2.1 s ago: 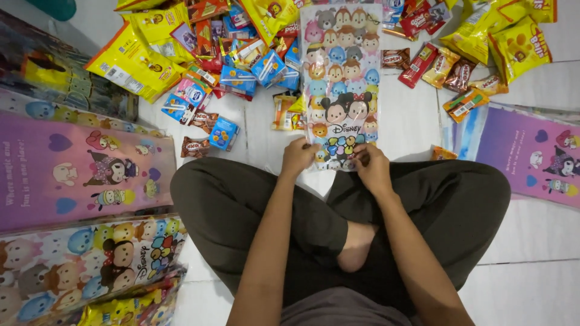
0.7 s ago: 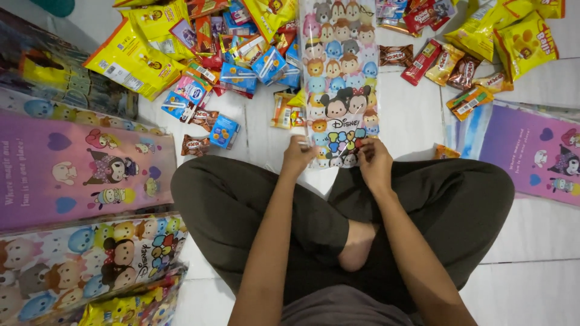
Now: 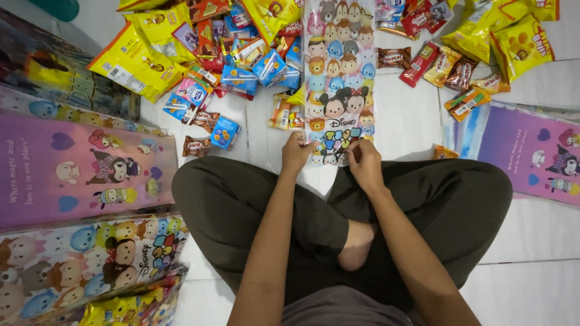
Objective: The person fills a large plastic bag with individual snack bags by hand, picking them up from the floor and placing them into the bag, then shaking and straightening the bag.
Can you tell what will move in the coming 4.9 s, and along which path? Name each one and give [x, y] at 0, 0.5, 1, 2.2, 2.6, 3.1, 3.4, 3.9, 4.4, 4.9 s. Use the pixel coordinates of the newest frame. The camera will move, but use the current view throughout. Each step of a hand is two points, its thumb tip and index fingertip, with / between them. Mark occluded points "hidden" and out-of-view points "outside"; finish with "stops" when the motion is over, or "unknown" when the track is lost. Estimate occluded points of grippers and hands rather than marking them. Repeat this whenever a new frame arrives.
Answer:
Disney Tsum Tsum plastic bag: [339, 81] [337, 84] [330, 82] [321, 83] [318, 85] [344, 86] [329, 85] [348, 93] [359, 77] [365, 99]
left hand: [319, 141]/[306, 136] [314, 143]/[304, 133] [314, 137]/[306, 137] [309, 129]/[299, 133] [320, 142]/[302, 147] [329, 146]/[311, 139] [336, 152]/[316, 140] [341, 169]/[325, 141] [336, 164]/[320, 131] [339, 164]/[327, 135]
right hand: [349, 152]/[351, 148] [355, 150]/[357, 148] [338, 155]/[345, 139] [342, 159]/[336, 141] [340, 157]/[336, 155] [329, 161]/[334, 148] [327, 162]/[327, 148] [348, 144]/[351, 135] [356, 149]/[364, 143] [361, 138]/[367, 128]

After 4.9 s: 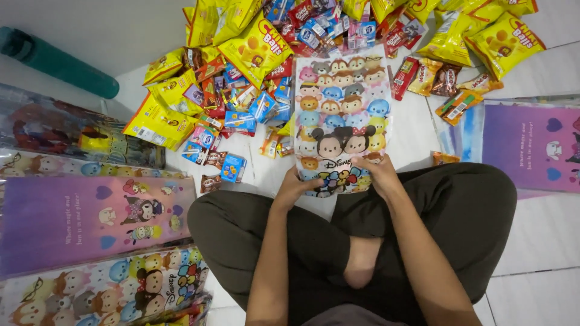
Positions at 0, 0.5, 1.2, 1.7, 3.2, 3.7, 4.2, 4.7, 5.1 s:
Disney Tsum Tsum plastic bag: [343, 123] [330, 132] [326, 131] [320, 130] [329, 131] [335, 129] [298, 154] [288, 170] [285, 186]
left hand: [329, 185]/[318, 159] [325, 174]/[310, 152] [323, 171]/[304, 152] [319, 167]/[303, 151] [315, 170]/[312, 155] [314, 175]/[307, 164] [267, 152]/[260, 147] [250, 164]/[239, 159] [230, 186]/[248, 192]
right hand: [343, 159]/[350, 148] [343, 176]/[349, 157] [347, 165]/[351, 155] [358, 164]/[367, 157] [351, 181]/[350, 163] [348, 170]/[352, 163] [334, 150]/[339, 125] [333, 154]/[335, 142] [344, 195]/[326, 193]

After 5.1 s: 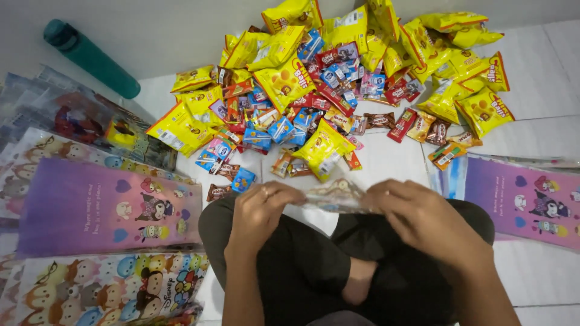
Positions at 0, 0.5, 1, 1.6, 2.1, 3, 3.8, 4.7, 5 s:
Disney Tsum Tsum plastic bag: [332, 197] [331, 195] [326, 163] [329, 166] [329, 174] [319, 168] [322, 176] [324, 185] [327, 189]
yellow Chiki Balls snack bag: [285, 82] [285, 82] [285, 82] [285, 82] [285, 82] [285, 82] [285, 82] [289, 84] [294, 98]
left hand: [285, 191]/[300, 198] [295, 205]/[298, 206] [294, 187]/[294, 184] [293, 191]/[297, 182] [293, 198]/[299, 188] [304, 190]/[298, 169] [294, 196]/[290, 176] [288, 82]/[267, 88] [293, 95]/[268, 109]
right hand: [380, 210]/[364, 206] [371, 205]/[371, 190] [378, 124]/[375, 127] [349, 151]/[347, 141] [347, 154]/[339, 136] [320, 136]/[312, 137] [360, 173]/[356, 156] [376, 177]/[374, 171] [380, 172]/[376, 173]

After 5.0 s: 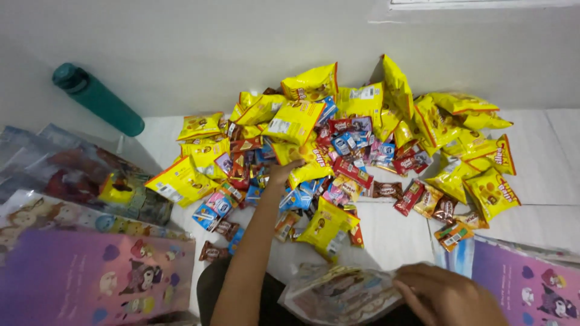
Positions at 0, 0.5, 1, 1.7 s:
Disney Tsum Tsum plastic bag: [340, 293] [353, 281] [359, 298] [357, 296]
yellow Chiki Balls snack bag: [304, 160] [290, 208] [359, 282] hidden
left hand: [303, 160]/[276, 166] [276, 230]/[265, 196] [342, 302]/[352, 262] [312, 287]/[312, 289]
right hand: [399, 287]/[393, 283] [399, 291]/[395, 267] [403, 291]/[401, 275] [414, 309]/[411, 278]

